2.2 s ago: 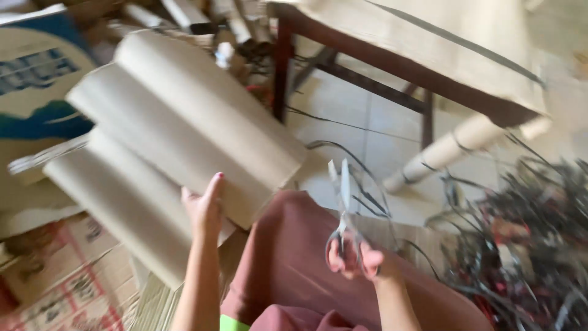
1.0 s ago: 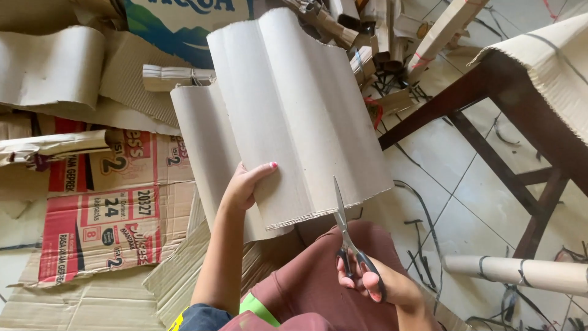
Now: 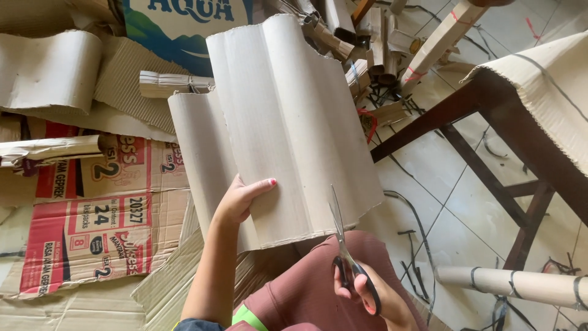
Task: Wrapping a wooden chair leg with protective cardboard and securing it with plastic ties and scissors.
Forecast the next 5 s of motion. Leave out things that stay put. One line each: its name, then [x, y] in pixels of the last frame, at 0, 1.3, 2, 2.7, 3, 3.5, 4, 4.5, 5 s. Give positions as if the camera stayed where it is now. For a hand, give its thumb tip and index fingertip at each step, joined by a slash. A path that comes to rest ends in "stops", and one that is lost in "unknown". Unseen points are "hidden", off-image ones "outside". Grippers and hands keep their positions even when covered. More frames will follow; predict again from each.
black-handled scissors: [343, 248] [337, 235] [341, 232] [344, 211] [349, 213] [361, 199] [354, 199] [340, 180] [333, 166]
large curled cardboard sheet: [262, 143] [220, 156] [215, 160] [216, 164] [217, 163] [217, 163] [218, 164] [218, 163] [215, 160]
rectangular cardboard strip: hidden [277, 140] [280, 152] [287, 152] [289, 159] [291, 164] [293, 165] [295, 169] [286, 168]
left hand: [274, 182]/[273, 172] [278, 189]/[277, 174] [281, 202]/[285, 186] [288, 214]/[294, 197] [289, 215]/[298, 197] [293, 220]/[301, 203] [294, 224]/[305, 206] [291, 221]/[303, 204] [285, 224]/[298, 203]
right hand: [362, 277]/[337, 283] [340, 250]/[335, 262] [351, 245]/[356, 273] [367, 229]/[321, 218] [358, 236]/[374, 253] [386, 224]/[356, 246] [374, 209]/[326, 204] [343, 197]/[363, 218] [331, 178]/[351, 204]

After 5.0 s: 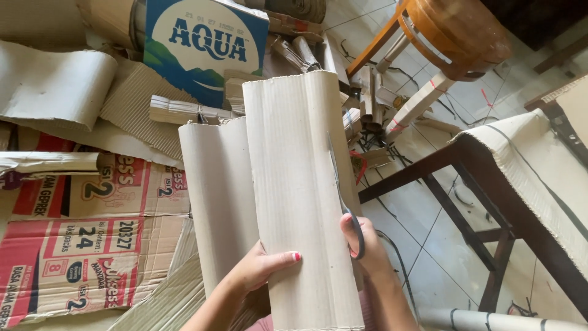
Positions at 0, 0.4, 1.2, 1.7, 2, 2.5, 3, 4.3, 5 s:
black-handled scissors: [344, 204] [340, 188] [339, 163] [343, 150] [338, 146] [362, 159] [433, 266] outside outside
large curled cardboard sheet: [221, 188] [222, 191] [224, 191] [227, 194] [225, 193] [262, 167] stops
rectangular cardboard strip: [299, 202] [299, 201] [297, 199] [299, 201] [298, 205] [310, 214] [362, 251] [479, 277] [519, 308]
left hand: [297, 256]/[305, 236] [294, 261]/[302, 242] [291, 269]/[302, 254] [291, 276]/[301, 256] [289, 274]/[297, 257] [295, 288]/[303, 267] [343, 328]/[348, 300] [425, 289]/[419, 287] [453, 305]/[450, 305]
right hand: [344, 215]/[357, 240] [345, 199]/[358, 221] [341, 174]/[349, 197] [346, 152]/[355, 181] [335, 154]/[356, 182] [353, 155]/[374, 187] [412, 293]/[403, 289] [498, 324]/outside outside

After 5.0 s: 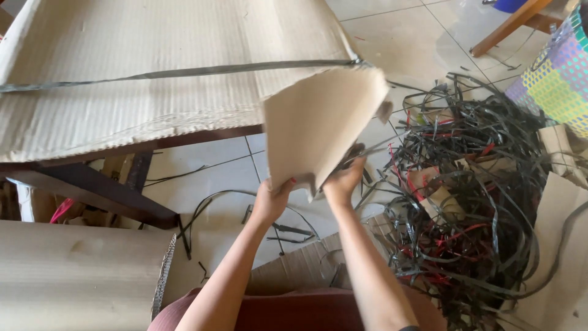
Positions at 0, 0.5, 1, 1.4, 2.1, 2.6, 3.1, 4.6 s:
black-handled scissors: [354, 156] [345, 180] [334, 208] [246, 217] [245, 186] [282, 222] [293, 230] [295, 251]
rectangular cardboard strip: [314, 129] [376, 126] [284, 148] [188, 176] [167, 220] [166, 204] [169, 199] [204, 183]
left hand: [290, 183]/[291, 184] [313, 207]/[313, 210] [237, 236]/[243, 237] [204, 233]/[191, 226] [176, 243]/[155, 240] [191, 241]/[177, 243] [176, 233]/[163, 236] [221, 208]/[209, 188]
right hand: [351, 151]/[353, 148] [386, 128]/[402, 119] [299, 194]/[315, 185] [231, 205]/[243, 191] [244, 184]/[247, 182] [286, 235]/[297, 222] [299, 245]/[309, 242] [217, 224]/[215, 193]

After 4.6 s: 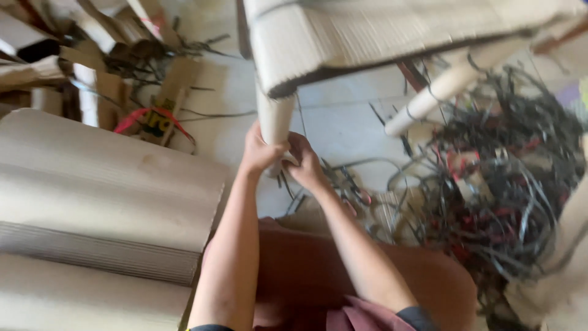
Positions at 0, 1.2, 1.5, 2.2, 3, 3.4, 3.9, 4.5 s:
rectangular cardboard strip: [275, 120] [273, 124] [278, 117] [274, 106] [270, 110] [262, 113] [266, 111] [269, 113]
black plastic tie: hidden [303, 155] [255, 94] [246, 114] [295, 133] [304, 132] [309, 126] [301, 135]
left hand: [287, 146]/[278, 125] [280, 131]/[274, 111] [254, 97]/[264, 79] [241, 117]/[257, 122] [295, 127]/[294, 125] [297, 140]/[291, 117] [291, 134]/[290, 135] [293, 136]/[296, 137]
right hand: [280, 162]/[283, 131] [298, 82]/[291, 89] [315, 65]/[306, 66] [274, 117]/[291, 104] [296, 147]/[304, 135] [309, 145]/[312, 129] [314, 133]/[307, 135] [299, 156]/[295, 150]

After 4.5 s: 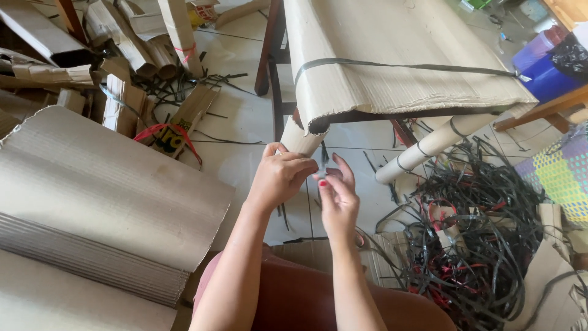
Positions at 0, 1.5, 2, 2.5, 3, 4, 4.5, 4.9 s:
rectangular cardboard strip: [300, 143] [289, 148] [297, 147] [300, 152] [294, 152] stops
black plastic tie: [322, 165] [283, 169] [292, 176] [291, 175] [289, 173] [284, 163] [288, 164] [291, 159]
left hand: [314, 166]/[317, 167] [293, 166]/[279, 133] [305, 161]/[299, 135] [306, 168]/[274, 128] [300, 186]/[297, 173] [292, 181]/[287, 153] [287, 171]/[283, 143] [291, 162]/[283, 144]
right hand: [319, 183]/[316, 178] [287, 184]/[287, 180] [294, 193]/[292, 193] [294, 197]/[294, 194] [295, 197]/[295, 196] [294, 166]/[301, 165] [299, 163]/[317, 157] [294, 164]/[299, 155]

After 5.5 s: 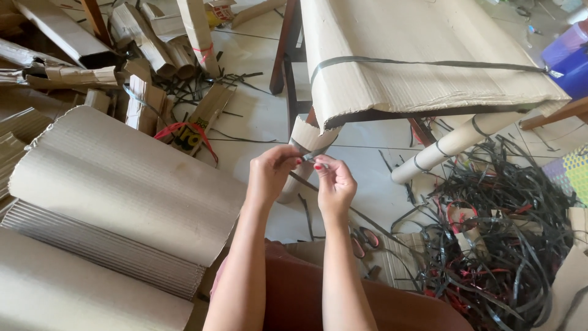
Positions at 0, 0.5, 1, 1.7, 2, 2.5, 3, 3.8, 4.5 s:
left hand: [295, 160]/[297, 152] [280, 157]/[289, 162] [298, 154]/[297, 163] [305, 157]/[304, 166] [308, 165]/[303, 173] [303, 156]/[302, 163] [286, 167]/[290, 171] [279, 155]/[277, 161] [280, 146]/[284, 151]
right hand: [318, 162]/[318, 163] [348, 160]/[343, 167] [322, 179]/[320, 183] [303, 156]/[317, 162] [310, 162]/[322, 160] [305, 164]/[311, 162] [317, 166]/[313, 168] [332, 166]/[335, 167] [326, 160]/[322, 169]

